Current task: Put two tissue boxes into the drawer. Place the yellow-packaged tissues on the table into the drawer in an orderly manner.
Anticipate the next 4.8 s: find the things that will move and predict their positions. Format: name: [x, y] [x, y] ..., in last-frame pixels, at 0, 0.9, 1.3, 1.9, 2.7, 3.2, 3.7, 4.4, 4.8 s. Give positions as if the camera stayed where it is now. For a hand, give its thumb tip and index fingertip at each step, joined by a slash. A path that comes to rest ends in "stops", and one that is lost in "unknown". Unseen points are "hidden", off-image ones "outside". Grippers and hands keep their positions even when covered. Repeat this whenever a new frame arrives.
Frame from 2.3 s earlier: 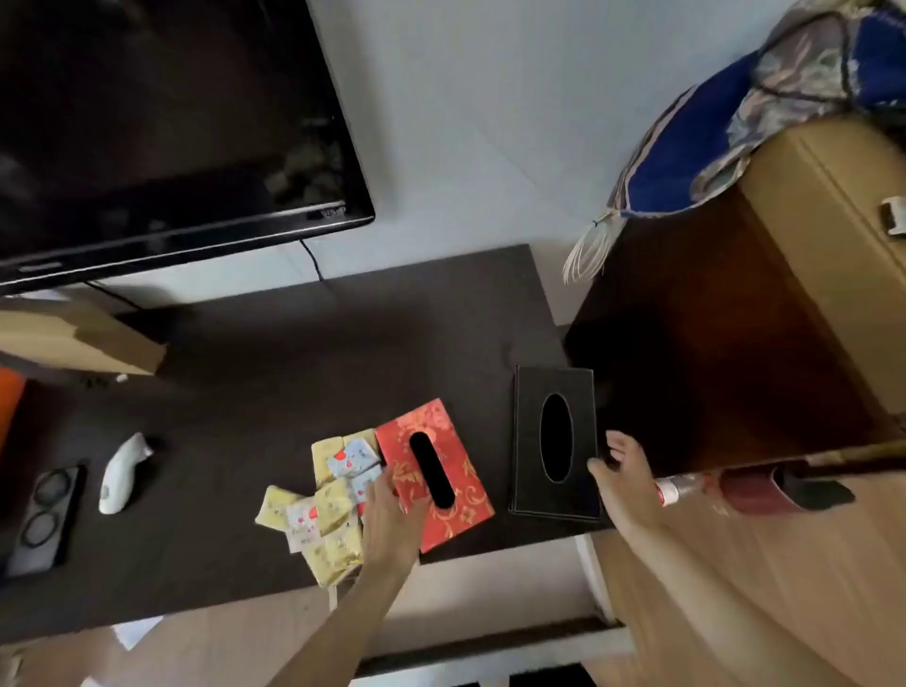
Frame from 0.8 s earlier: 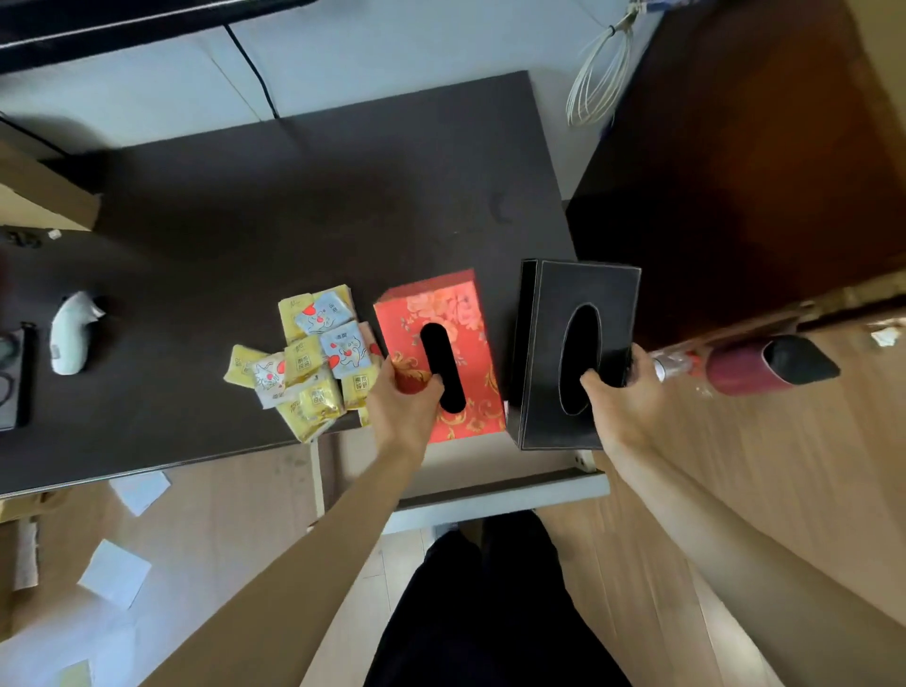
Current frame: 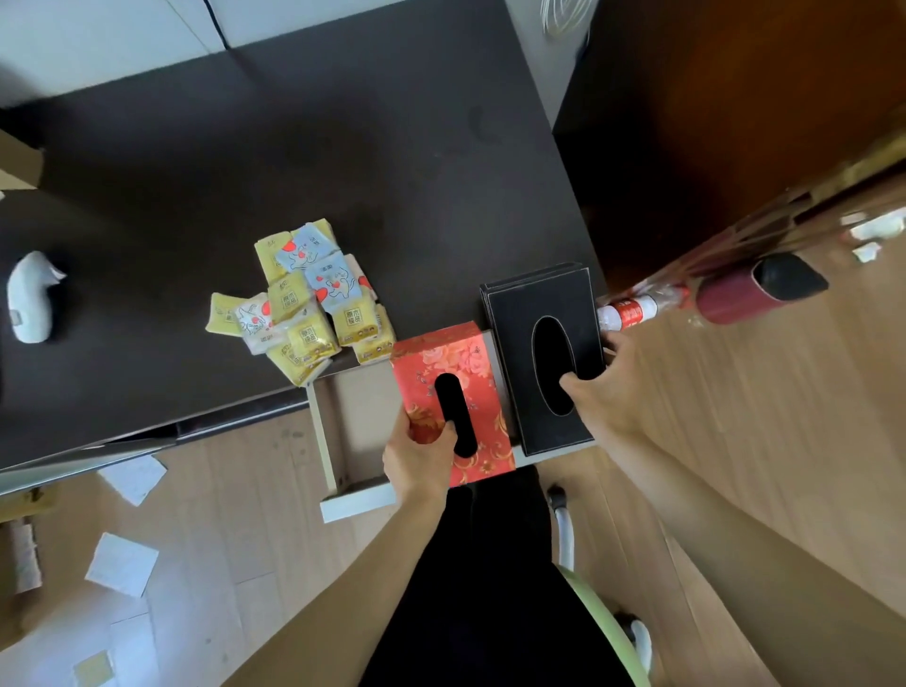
red floral tissue box: [453, 407] [448, 457] [448, 459] [482, 447] [488, 458] stops
black leather tissue box: [548, 361] [520, 420] [521, 421] [556, 413] stops
yellow tissue pack: [287, 295] [287, 295] [287, 295] [287, 295] [287, 295] [292, 293] [298, 300] [380, 447] [381, 421]
yellow tissue pack: [355, 320] [355, 320] [355, 320] [355, 320] [355, 320] [356, 319] [372, 309] [413, 431] [408, 405]
left hand: [450, 422]/[432, 409] [443, 465]/[425, 459] [439, 436]/[404, 421] [472, 425]/[440, 417] [415, 446]/[419, 432] [304, 303]/[268, 264] [304, 325]/[281, 271] [390, 473]/[375, 421] [390, 462]/[367, 401]
right hand: [562, 380]/[576, 338] [534, 432]/[551, 401] [528, 407]/[522, 343] [570, 395]/[553, 337] [488, 362]/[477, 348] [345, 323]/[375, 308] [371, 310]/[386, 295] [411, 424]/[407, 408] [405, 417]/[401, 370]

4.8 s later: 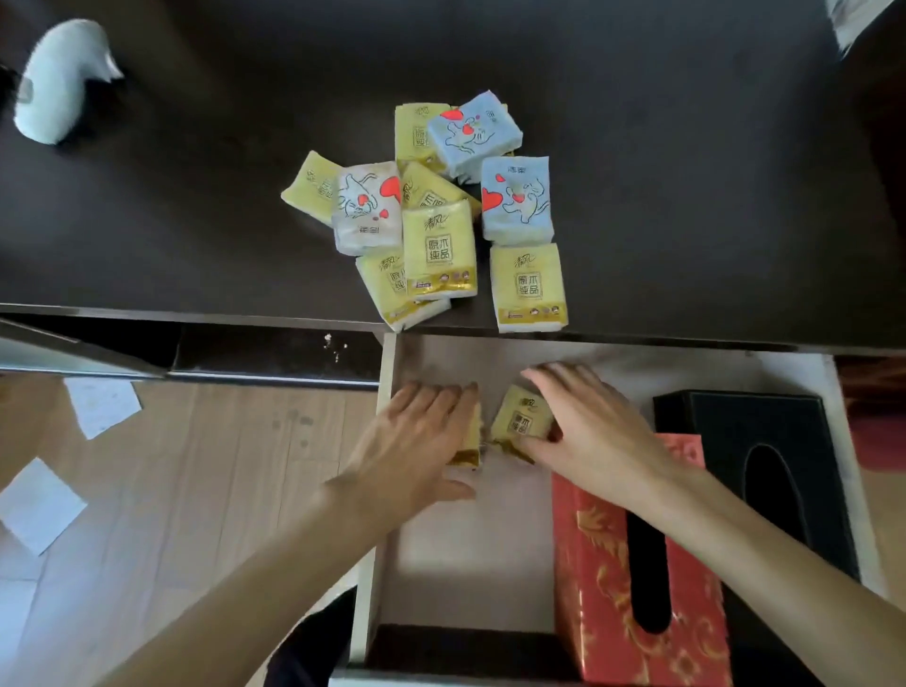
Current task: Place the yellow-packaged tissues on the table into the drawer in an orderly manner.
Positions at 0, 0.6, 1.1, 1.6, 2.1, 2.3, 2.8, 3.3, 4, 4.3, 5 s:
yellow tissue pack: [521, 422] [514, 439] [517, 442] [519, 491] [519, 491] [519, 491] [519, 491] [519, 491] [519, 491] [518, 447] [520, 437]
yellow tissue pack: [440, 251] [440, 251] [440, 251] [440, 251] [472, 270] [476, 270] [483, 356] [441, 527] [462, 524] [466, 510] [472, 520]
yellow tissue pack: [528, 286] [528, 286] [528, 286] [528, 286] [565, 345] [555, 352] [547, 436] [520, 523] [521, 554] [526, 534] [526, 557]
left hand: [461, 503]/[456, 396] [472, 458]/[470, 408] [473, 456]/[483, 398] [446, 411]/[459, 391] [467, 319]/[468, 270] [477, 312]/[483, 271] [488, 392]/[496, 347] [456, 557]/[443, 505] [475, 541]/[471, 468] [466, 512]/[455, 463] [480, 497]/[472, 450]
right hand: [513, 439]/[523, 367] [526, 460]/[525, 417] [528, 457]/[516, 401] [536, 385]/[527, 375] [562, 383]/[603, 384] [556, 359]/[587, 378] [538, 421]/[531, 389] [496, 487]/[517, 460] [504, 531]/[509, 452] [515, 509]/[540, 447] [506, 483]/[523, 439]

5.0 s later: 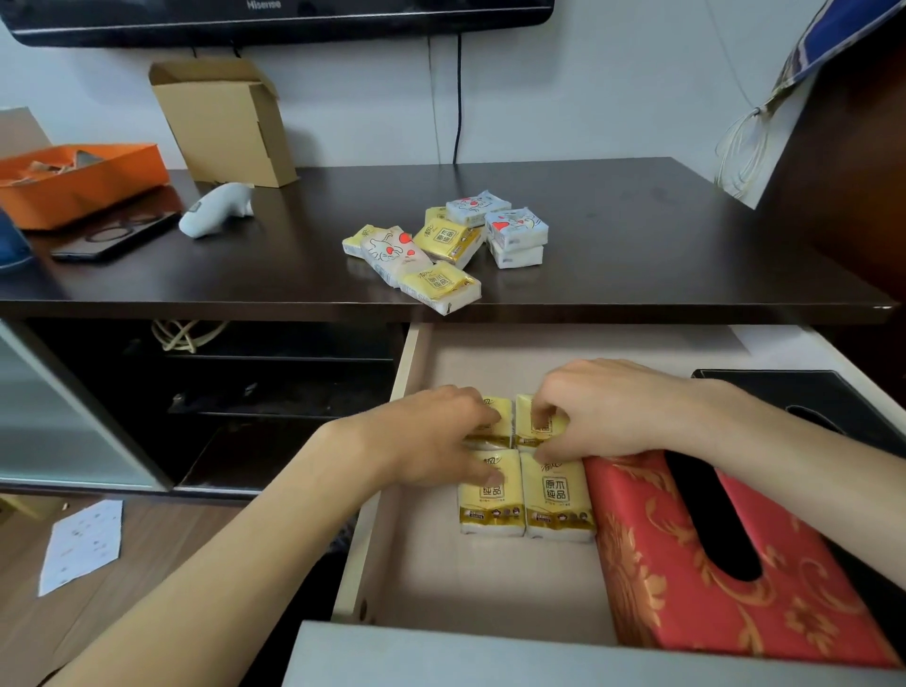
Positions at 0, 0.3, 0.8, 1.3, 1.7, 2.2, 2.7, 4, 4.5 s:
yellow tissue pack: [440, 286] [440, 286] [422, 252] [474, 272] [497, 273] [499, 294] [492, 533] [493, 582] [493, 582]
yellow tissue pack: [449, 239] [449, 239] [440, 236] [555, 240] [582, 271] [584, 304] [575, 522] [574, 583] [574, 583]
left hand: [501, 477]/[489, 440] [472, 315]/[475, 283] [415, 271]/[425, 270] [462, 298]/[476, 277] [508, 287]/[499, 287] [509, 319]/[496, 290] [509, 598]/[497, 532] [507, 438]/[497, 401] [511, 456]/[496, 429]
right hand: [528, 460]/[542, 428] [525, 300]/[511, 300] [439, 255]/[456, 238] [549, 258]/[570, 232] [552, 300]/[590, 268] [557, 335]/[583, 302] [559, 597]/[572, 503] [531, 449]/[551, 413] [537, 466]/[533, 422]

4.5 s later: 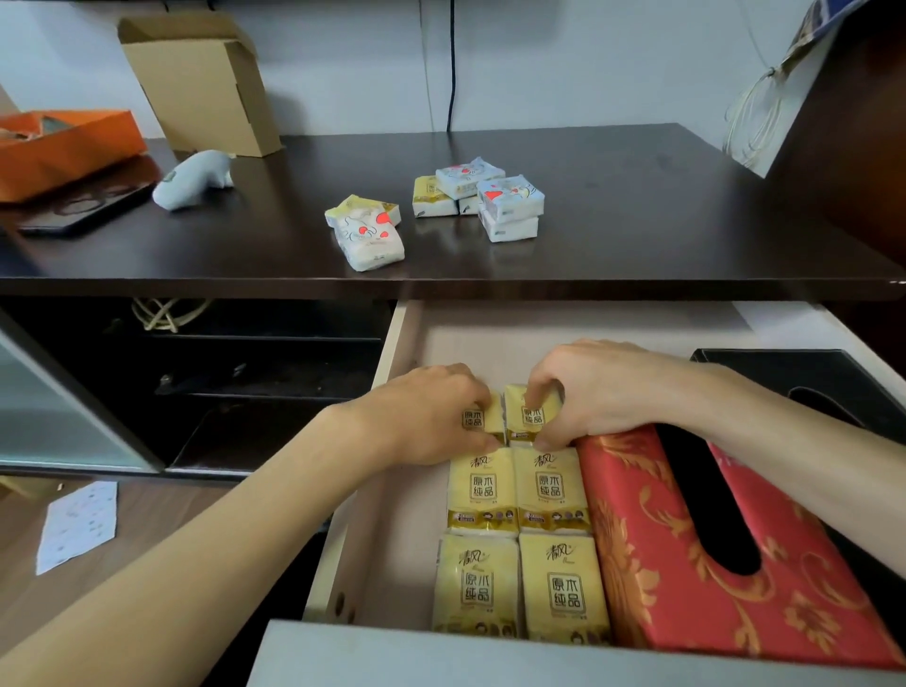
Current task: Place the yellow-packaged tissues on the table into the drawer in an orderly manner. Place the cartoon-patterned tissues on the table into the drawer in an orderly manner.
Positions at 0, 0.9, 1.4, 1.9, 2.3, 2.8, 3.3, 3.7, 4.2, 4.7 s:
blue cartoon tissue pack: [510, 197] [520, 186] [571, 227] [568, 240] [561, 256] [543, 383] [533, 400] stops
pink cartoon tissue pack: [511, 227] [511, 227] [518, 216] [508, 248] [494, 361] [470, 402] stops
left hand: [500, 441]/[486, 413] [452, 283]/[464, 265] [522, 240]/[519, 206] [517, 263]/[512, 245] [501, 401]/[504, 349] [476, 431]/[486, 366] [492, 430]/[495, 362] [485, 429]/[492, 364] [415, 291]/[430, 281] [428, 200]/[426, 178]
right hand: [528, 452]/[525, 406] [508, 198]/[530, 170] [544, 245]/[583, 228] [577, 263]/[565, 233] [552, 276]/[572, 249] [534, 410]/[532, 351] [533, 428]/[508, 355] [532, 430]/[507, 371] [514, 214]/[503, 206] [447, 191]/[467, 146]

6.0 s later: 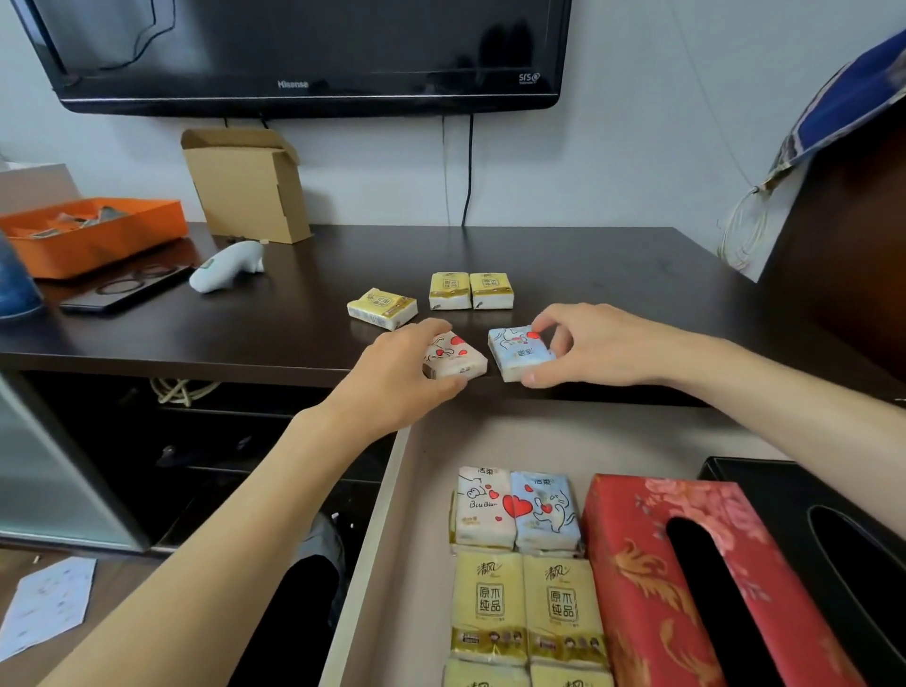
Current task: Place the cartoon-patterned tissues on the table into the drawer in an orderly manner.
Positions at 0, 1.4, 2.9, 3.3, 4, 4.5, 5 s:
blue cartoon tissue pack: [520, 351] [531, 340] [556, 340] [554, 341] [564, 427] [562, 586] [560, 588]
pink cartoon tissue pack: [454, 356] [471, 339] [493, 342] [495, 339] [482, 427] [495, 587] [490, 593]
left hand: [467, 376]/[453, 320] [489, 341]/[454, 317] [511, 315]/[457, 340] [519, 369]/[503, 304] [501, 470]/[496, 393] [520, 661]/[517, 546] [531, 663]/[519, 556]
right hand: [519, 379]/[529, 338] [527, 348]/[554, 339] [545, 365]/[560, 319] [548, 365]/[558, 326] [577, 482]/[557, 407] [568, 664]/[558, 576] [554, 642]/[564, 589]

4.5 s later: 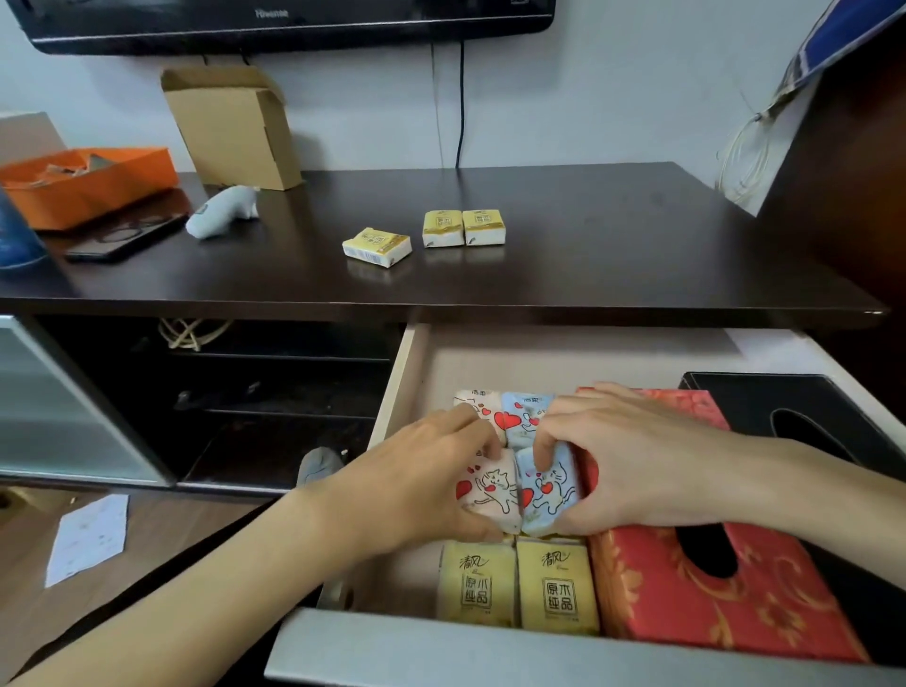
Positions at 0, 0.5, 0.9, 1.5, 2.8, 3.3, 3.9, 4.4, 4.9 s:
yellow tissue pack: [443, 228] [443, 228] [443, 228] [449, 227] [478, 331] [483, 559] [483, 577] [483, 555] [483, 555]
yellow tissue pack: [484, 227] [484, 227] [484, 227] [482, 227] [557, 365] [560, 461] [563, 579] [559, 553] [559, 553]
yellow tissue pack: [377, 246] [377, 246] [377, 246] [377, 246] [377, 246] [377, 246] [377, 246] [382, 241] [467, 277]
left hand: [507, 537]/[505, 449] [515, 536]/[508, 459] [460, 360]/[466, 349] [452, 240]/[435, 224] [492, 343]/[477, 300] [486, 604]/[479, 538] [477, 593]/[497, 550] [392, 261]/[387, 247] [476, 294]/[458, 250]
right hand: [546, 533]/[540, 469] [535, 519]/[546, 480] [531, 332]/[521, 335] [477, 233]/[478, 198] [544, 404]/[548, 344] unknown

